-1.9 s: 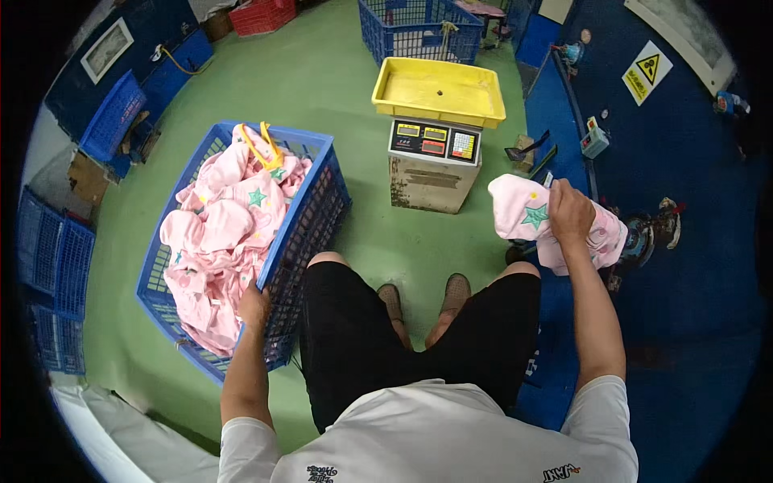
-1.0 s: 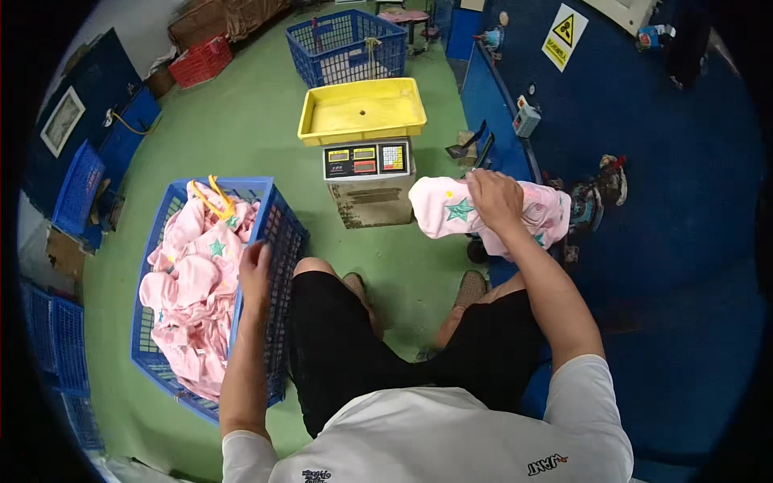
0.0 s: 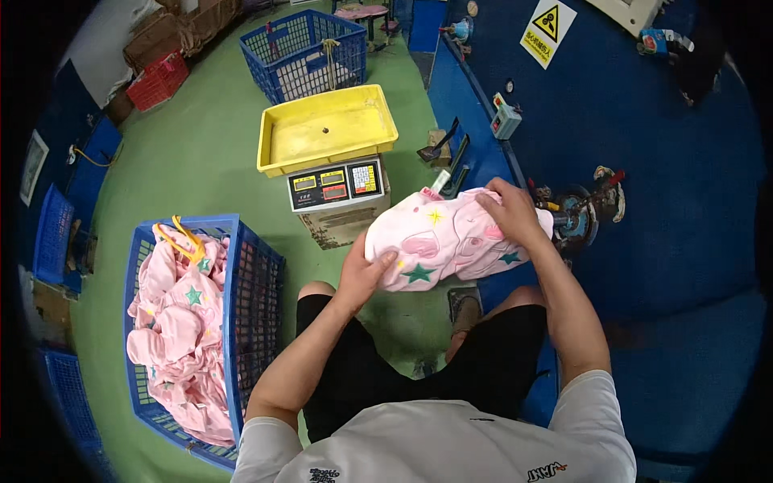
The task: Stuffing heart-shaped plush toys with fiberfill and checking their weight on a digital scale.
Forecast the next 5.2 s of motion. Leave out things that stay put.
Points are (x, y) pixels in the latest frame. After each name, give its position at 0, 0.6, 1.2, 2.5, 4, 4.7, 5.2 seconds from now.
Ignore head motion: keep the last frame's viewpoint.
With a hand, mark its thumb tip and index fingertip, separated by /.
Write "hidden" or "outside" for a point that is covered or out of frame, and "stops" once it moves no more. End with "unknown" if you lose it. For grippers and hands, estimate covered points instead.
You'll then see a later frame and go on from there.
pink embroidered heart-shaped plush: (452, 242) (462, 240) (450, 225) (445, 214) (452, 225) stops
unstuffed pink plush cover: (176, 331) (176, 331) (176, 331) (176, 331) (282, 65) (332, 130) (332, 130)
left hand: (392, 256)/(383, 234) (417, 240)/(407, 208) (393, 232)/(367, 193) (393, 228)/(367, 194) (228, 48)/(227, 41) (335, 213)/(316, 187) (351, 264)/(342, 249)
right hand: (478, 208)/(481, 203) (492, 195)/(498, 188) (497, 185)/(504, 185) (509, 175)/(509, 178) (494, 188)/(505, 194) stops

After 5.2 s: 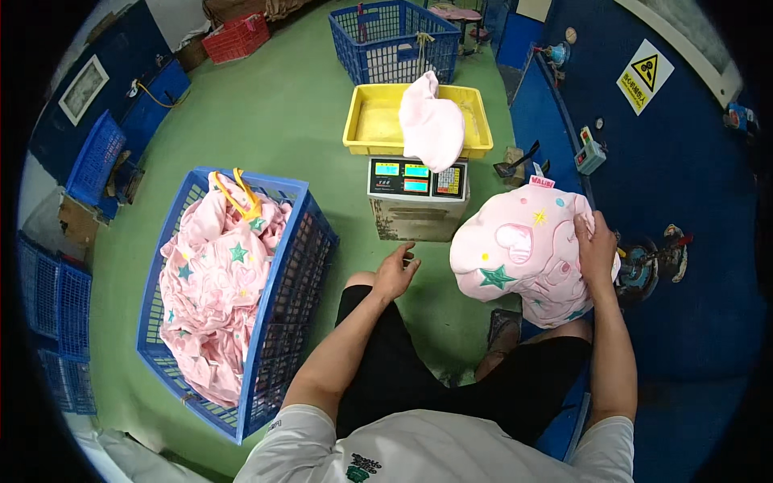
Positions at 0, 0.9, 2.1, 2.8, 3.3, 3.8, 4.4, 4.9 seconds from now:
pink embroidered heart-shaped plush: (531, 251) (530, 252) (528, 251) (537, 249) (530, 250) (542, 238) (526, 239) (502, 249)
unstuffed pink plush cover: (431, 123) (431, 123) (431, 124) (179, 239) (193, 317) stops
left hand: (415, 263)/(409, 245) (420, 268)/(416, 256) (430, 164)/(427, 172) (166, 262)/(171, 253) (441, 267)/(429, 234) (499, 231)/(478, 202) (471, 231)/(447, 187) (453, 265)/(452, 204)
right hand: (577, 219)/(587, 229) (578, 221)/(587, 232) (578, 219)/(587, 228) (586, 218)/(591, 219) (577, 214)/(584, 226) (601, 218)/(602, 229) (584, 217)/(587, 226) (536, 223)/(552, 230)

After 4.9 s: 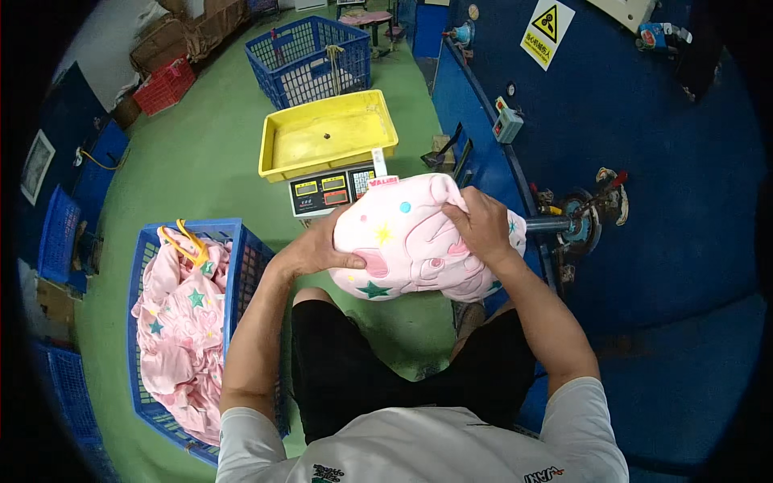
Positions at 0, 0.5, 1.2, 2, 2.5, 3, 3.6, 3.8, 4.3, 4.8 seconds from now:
pink embroidered heart-shaped plush: (417, 238) (411, 249) (445, 260) (410, 256) (399, 252) (386, 220) (441, 160) (454, 146) (414, 217) (420, 191)
left hand: (369, 265)/(359, 207) (372, 266)/(363, 218) (440, 271)/(422, 232) (409, 251)/(396, 204) (387, 251)/(377, 197) (410, 274)/(411, 265) (418, 203)/(410, 168) (419, 195)/(413, 157) (446, 285)/(433, 265) (412, 226)/(402, 207)
right hand: (447, 204)/(466, 207) (420, 221)/(434, 189) (445, 240)/(456, 212) (455, 221)/(468, 216) (434, 229)/(450, 224) (438, 207)/(455, 214) (488, 205)/(491, 212) (487, 207)/(489, 213) (496, 202)/(499, 210) (487, 206)/(488, 215)

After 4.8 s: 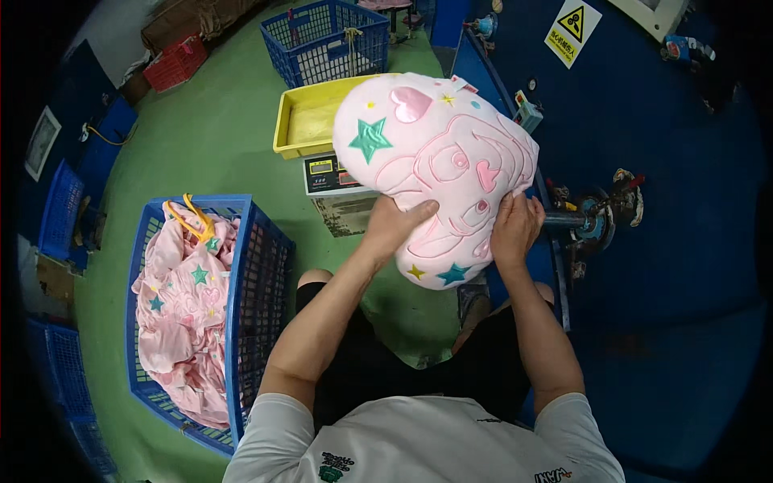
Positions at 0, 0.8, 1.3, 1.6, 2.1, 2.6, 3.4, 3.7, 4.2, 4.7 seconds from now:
pink embroidered heart-shaped plush: (441, 175) (449, 188) (396, 180) (387, 170) (309, 107) (345, 104) (345, 104) (339, 103) (319, 186) (308, 312)
left hand: (431, 210)/(421, 191) (456, 243)/(445, 229) (385, 219)/(377, 206) (365, 196)/(358, 185) (283, 127)/(297, 130) (347, 156)/(354, 168) (389, 277)/(384, 275) (382, 268)/(381, 267) (209, 217)/(191, 194) (303, 314)/(286, 276)
right hand: (506, 196)/(506, 205) (517, 199)/(519, 206) (470, 194)/(477, 203) (460, 193)/(475, 207) (464, 188)/(480, 201) (467, 187)/(483, 201) (432, 94)/(443, 108) (414, 96)/(421, 103) (345, 251)/(344, 233) (368, 333)/(364, 321)

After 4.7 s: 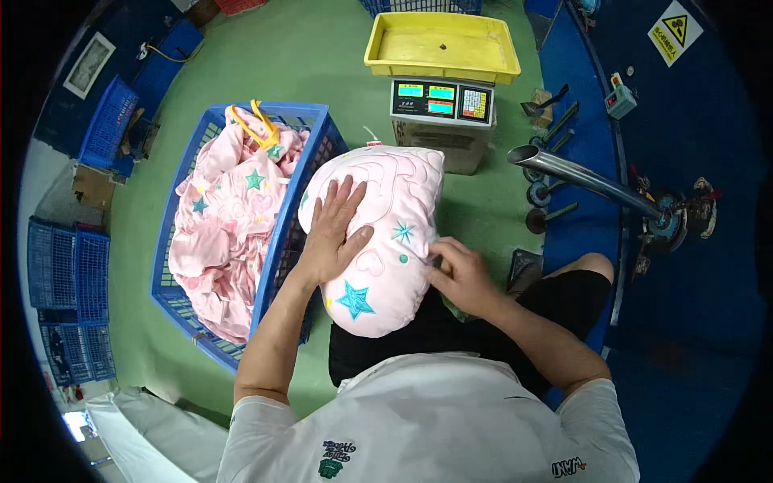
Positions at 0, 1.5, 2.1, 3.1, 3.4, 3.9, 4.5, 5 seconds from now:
pink embroidered heart-shaped plush: (374, 232) (371, 237) (352, 239) (378, 230) (380, 210) (426, 144) (555, 115) (487, 109)
left hand: (370, 232)/(359, 188) (367, 206)/(345, 175) (352, 221)/(331, 189) (344, 262)/(324, 243) (370, 258)/(373, 243) (413, 192)/(413, 183) (527, 170)/(513, 146) (464, 170)/(457, 153)
right hand: (435, 267)/(434, 254) (400, 222)/(385, 224) (404, 215)/(400, 205) (445, 263)/(448, 256) (447, 244)/(448, 218) (487, 195)/(510, 167) (547, 208)/(582, 200) (507, 202)/(549, 185)

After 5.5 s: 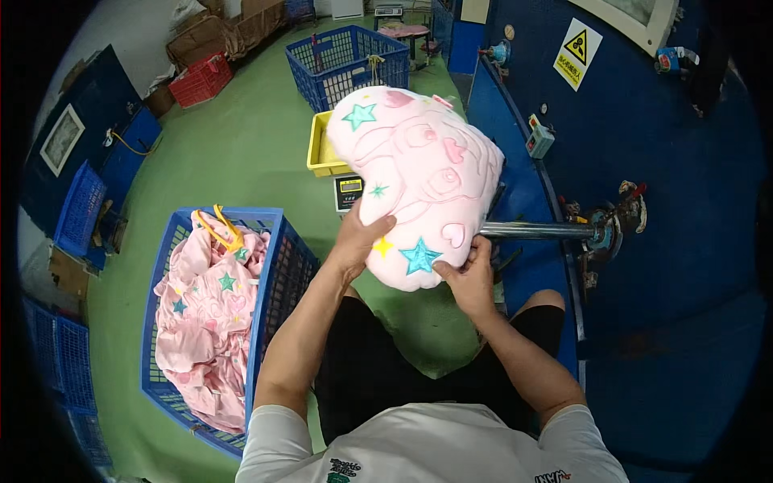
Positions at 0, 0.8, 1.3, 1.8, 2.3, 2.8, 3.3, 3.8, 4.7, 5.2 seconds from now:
pink embroidered heart-shaped plush: (417, 179) (379, 127) (374, 126) (374, 126) (378, 125) (353, 203) (319, 335) (339, 329) (348, 341) (331, 361)
left hand: (388, 221)/(381, 202) (373, 150)/(366, 158) (401, 290)/(403, 291) (405, 212)/(403, 220) (396, 144)/(397, 149) (339, 264)/(335, 244) (330, 346)/(312, 312) (331, 296)/(310, 264) (270, 307)/(298, 295) (278, 305)/(320, 288)
right hand: (436, 266)/(463, 242) (494, 197)/(505, 208) (495, 196)/(506, 207) (495, 198)/(505, 211) (494, 197)/(504, 209) (438, 214)/(444, 192) (384, 334)/(384, 300) (394, 315)/(404, 301) (312, 351)/(316, 301) (366, 348)/(362, 299)

